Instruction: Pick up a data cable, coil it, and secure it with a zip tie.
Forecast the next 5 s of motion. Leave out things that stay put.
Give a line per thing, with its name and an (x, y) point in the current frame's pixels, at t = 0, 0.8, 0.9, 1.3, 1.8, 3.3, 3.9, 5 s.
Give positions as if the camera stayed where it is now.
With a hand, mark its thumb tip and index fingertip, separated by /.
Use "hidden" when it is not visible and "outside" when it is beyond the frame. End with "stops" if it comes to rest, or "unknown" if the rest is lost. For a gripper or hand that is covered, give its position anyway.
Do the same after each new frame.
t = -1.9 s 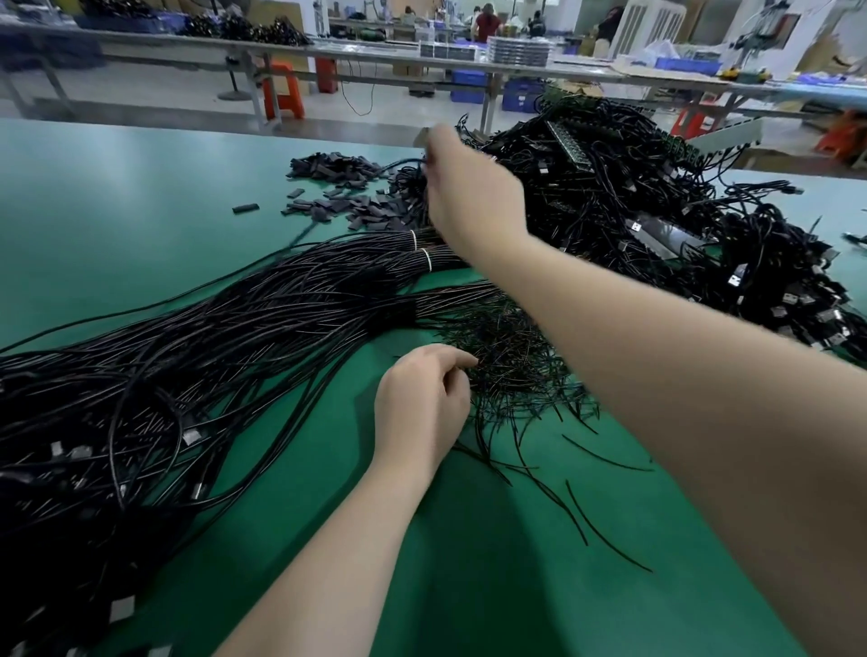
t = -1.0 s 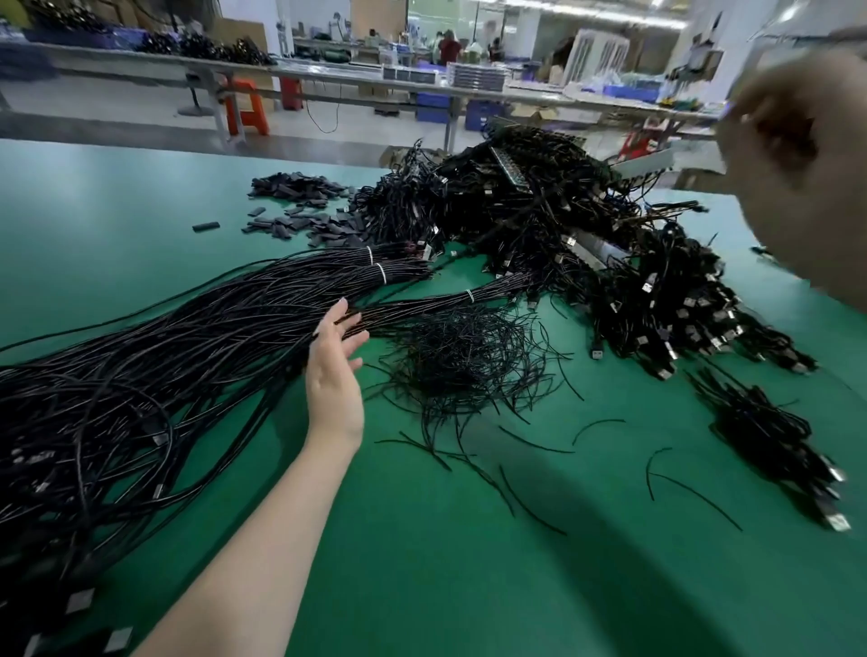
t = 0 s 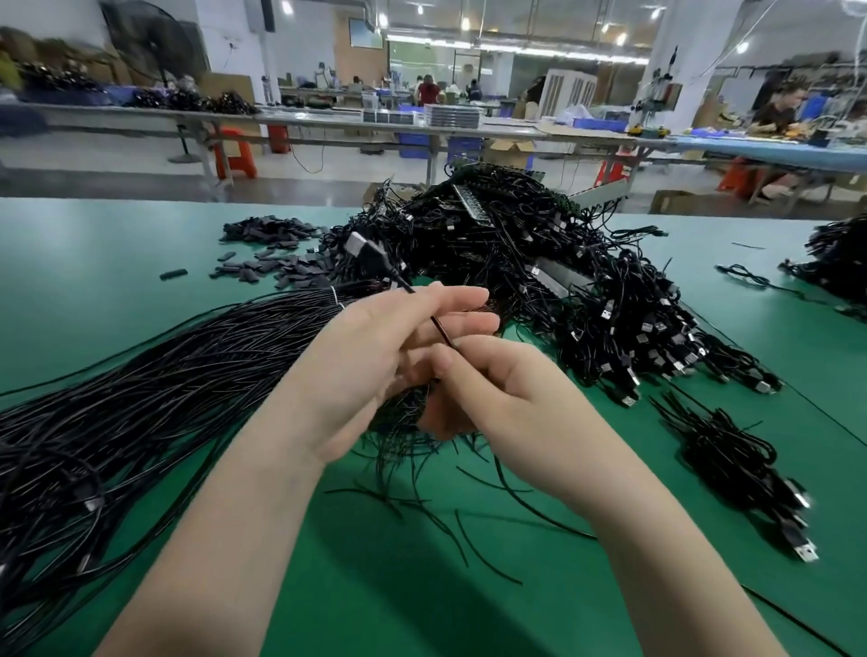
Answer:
black USB data cable: (450, 344) (414, 405) (433, 422) (411, 347) (420, 345) (413, 359) (440, 373) (493, 420)
left hand: (441, 286)/(491, 300) (474, 299)/(503, 408) (497, 345)/(534, 444) (395, 254)/(488, 267) (439, 284)/(505, 311) (412, 268)/(443, 295) (464, 314)/(476, 371) (480, 419)/(497, 334)
right hand: (430, 350)/(424, 399) (467, 393)/(522, 439) (506, 344)/(541, 401) (423, 400)/(417, 454) (510, 342)/(475, 361) (439, 384)/(439, 437) (409, 395)/(439, 397) (476, 397)/(481, 431)

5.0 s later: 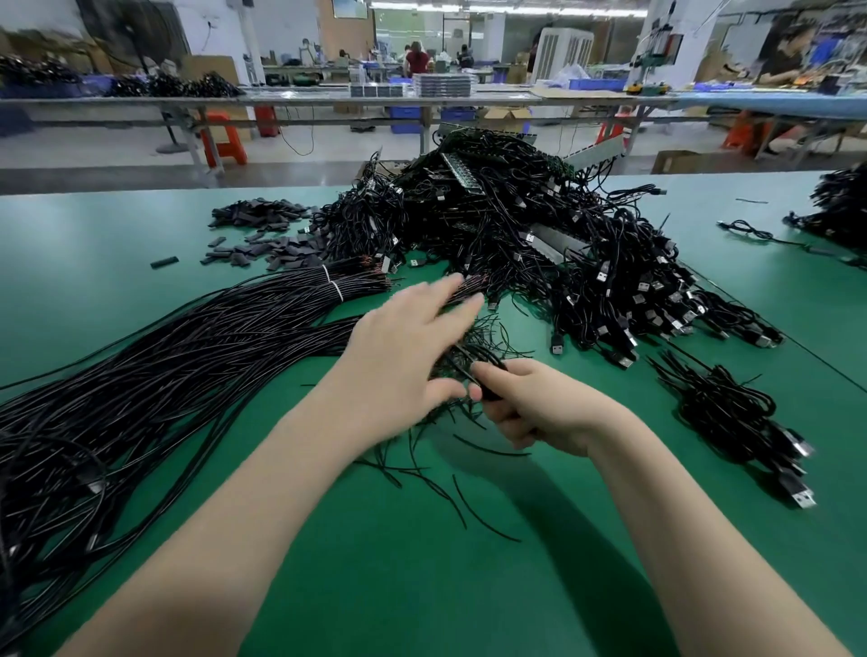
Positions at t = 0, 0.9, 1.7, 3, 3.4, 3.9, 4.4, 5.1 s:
black USB data cable: (488, 382) (459, 442) (422, 397) (448, 426) (468, 441) (423, 393) (416, 394) (435, 388)
thin black tie: (488, 450) hidden (478, 453) (448, 427) (469, 437) (434, 398) (422, 403) (434, 398)
left hand: (473, 381)/(488, 295) (466, 447)/(454, 473) (408, 404)/(405, 427) (445, 431)/(447, 425) (460, 448)/(465, 437) (424, 397)/(439, 399) (410, 393)/(410, 374) (425, 387)/(446, 398)
right hand: (470, 361)/(476, 393) (454, 438)/(467, 437) (482, 443)/(493, 444) (457, 416)/(452, 422) (469, 427)/(473, 429) (436, 396)/(440, 415) (431, 397)/(429, 415) (434, 399)/(431, 411)

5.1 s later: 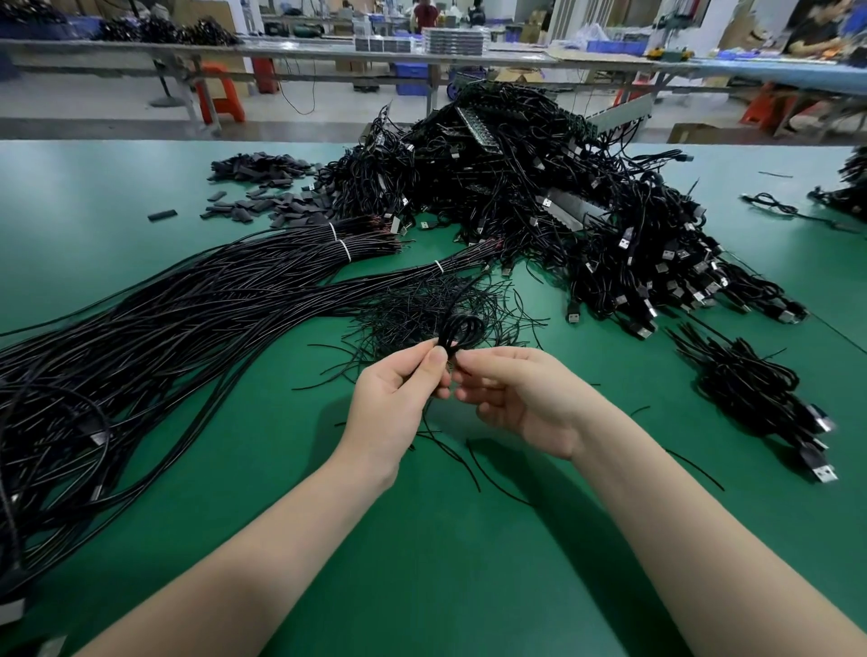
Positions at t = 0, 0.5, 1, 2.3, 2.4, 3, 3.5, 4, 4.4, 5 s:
black USB data cable: (451, 347) (440, 348) (443, 362) (443, 346) (440, 347) (436, 378) (444, 366) (442, 370) (435, 365) (439, 372)
left hand: (440, 346)/(463, 358) (435, 343)/(460, 350) (444, 343)/(457, 361) (439, 348)/(448, 338) (435, 349)/(444, 341) (439, 356)/(449, 375) (440, 368)/(443, 359) (443, 365)/(447, 369) (434, 358)/(439, 351) (436, 361)/(437, 367)
right hand: (449, 358)/(447, 370) (439, 357)/(444, 353) (472, 356)/(466, 367) (442, 363)/(441, 366) (443, 359)/(441, 360) (477, 348)/(456, 350) (448, 368)/(447, 371) (469, 369)/(462, 369) (456, 354)/(451, 377) (452, 370)/(450, 377)

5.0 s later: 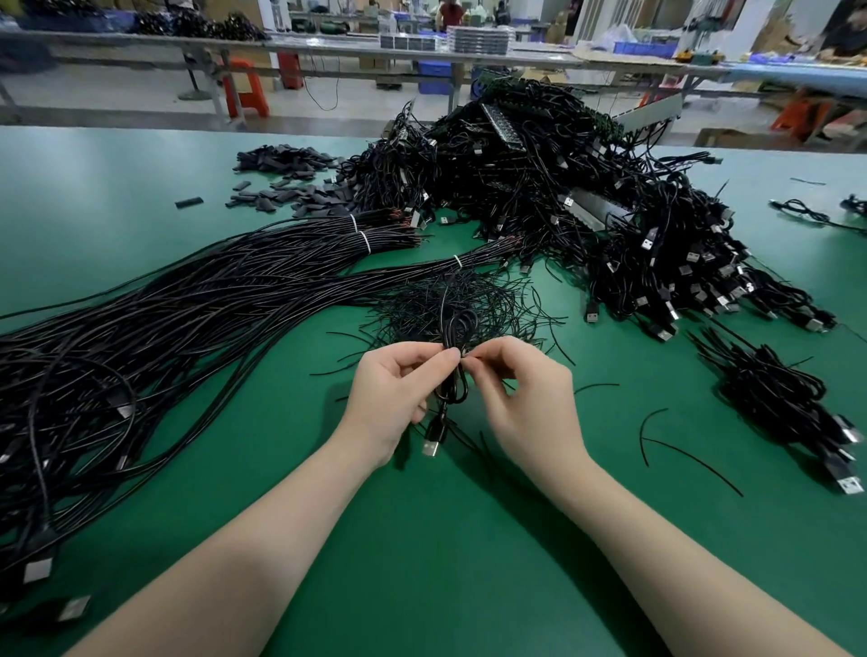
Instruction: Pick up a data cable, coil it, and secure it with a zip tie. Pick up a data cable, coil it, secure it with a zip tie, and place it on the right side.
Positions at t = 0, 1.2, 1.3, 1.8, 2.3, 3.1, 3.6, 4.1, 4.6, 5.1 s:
black USB data cable: (455, 360) (458, 355) (457, 356) (458, 352) (458, 351) (599, 299) hidden hidden hidden hidden
black USB data cable: hidden hidden hidden hidden hidden hidden hidden hidden (249, 316) outside
left hand: (453, 350)/(453, 355) (457, 354)/(458, 344) (457, 353)/(460, 349) (455, 350)/(471, 341) (470, 349)/(474, 345) (423, 315)/(441, 284) (313, 260)/(336, 243) (348, 318)/(357, 300) (256, 322)/(244, 319) outside
right hand: (469, 359)/(466, 366) (463, 361)/(465, 362) (461, 360)/(467, 362) (479, 346)/(470, 343) (471, 358)/(462, 353) (612, 262)/(583, 270) (742, 335)/(767, 305) (434, 410)/(455, 339) (445, 403)/(449, 375) (472, 381)/(469, 354)

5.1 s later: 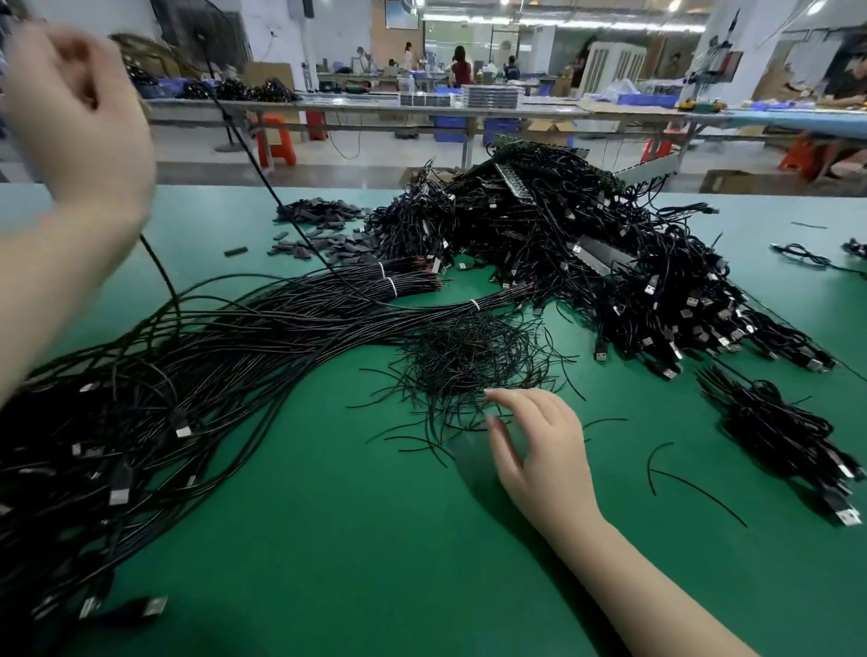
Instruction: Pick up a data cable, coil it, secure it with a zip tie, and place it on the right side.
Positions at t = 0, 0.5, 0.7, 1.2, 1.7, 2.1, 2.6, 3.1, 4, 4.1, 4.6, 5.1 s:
black USB data cable: (224, 115) (403, 157) (347, 264) (518, 345) (502, 315) (500, 317) (494, 357) (516, 292) (504, 278) (494, 277) (518, 303) (508, 302)
left hand: (135, 56)/(151, 89) (381, 193)/(395, 185) (356, 262)/(370, 284) (459, 190)/(482, 196) (508, 236)/(551, 255) (502, 234)/(551, 258) (553, 357)/(551, 389) (515, 235)/(571, 258) (494, 215)/(565, 226) (497, 207)/(569, 234) (526, 252)/(568, 275) (509, 221)/(528, 251)
right hand: (493, 415)/(489, 392) (464, 115)/(473, 142) (703, 31)/(700, 72) (588, 460)/(597, 457) (496, 291)/(490, 319) (498, 299)/(488, 335) (551, 295)/(573, 349) (525, 313)/(498, 335) (522, 330)/(498, 358) (500, 347)/(505, 392) (559, 294)/(531, 304) (527, 333)/(503, 321)

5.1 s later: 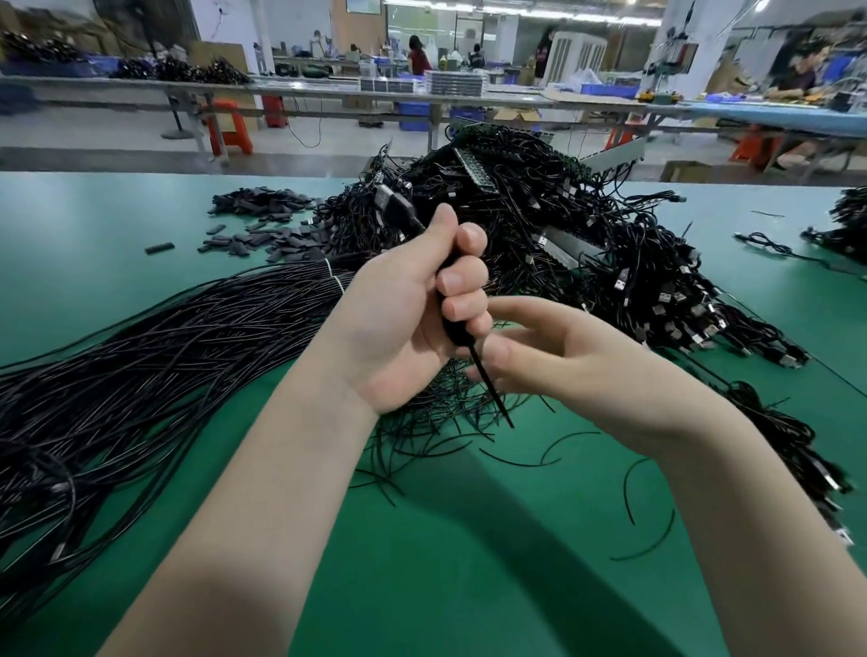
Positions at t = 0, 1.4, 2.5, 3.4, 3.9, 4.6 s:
black USB data cable: (455, 312) (525, 298) (488, 384) (481, 371) (405, 231) (423, 251)
thin black tie: hidden hidden hidden hidden (483, 400) (509, 353)
left hand: (453, 206)/(477, 245) (501, 289)/(491, 238) (498, 376)/(490, 375) (473, 359)/(447, 380) (393, 235)/(403, 275) (417, 257)/(426, 291)
right hand: (477, 356)/(451, 335) (518, 296)/(512, 338) (478, 367)/(500, 418) (476, 326)/(466, 391) (484, 402)/(476, 386) (513, 355)/(511, 351)

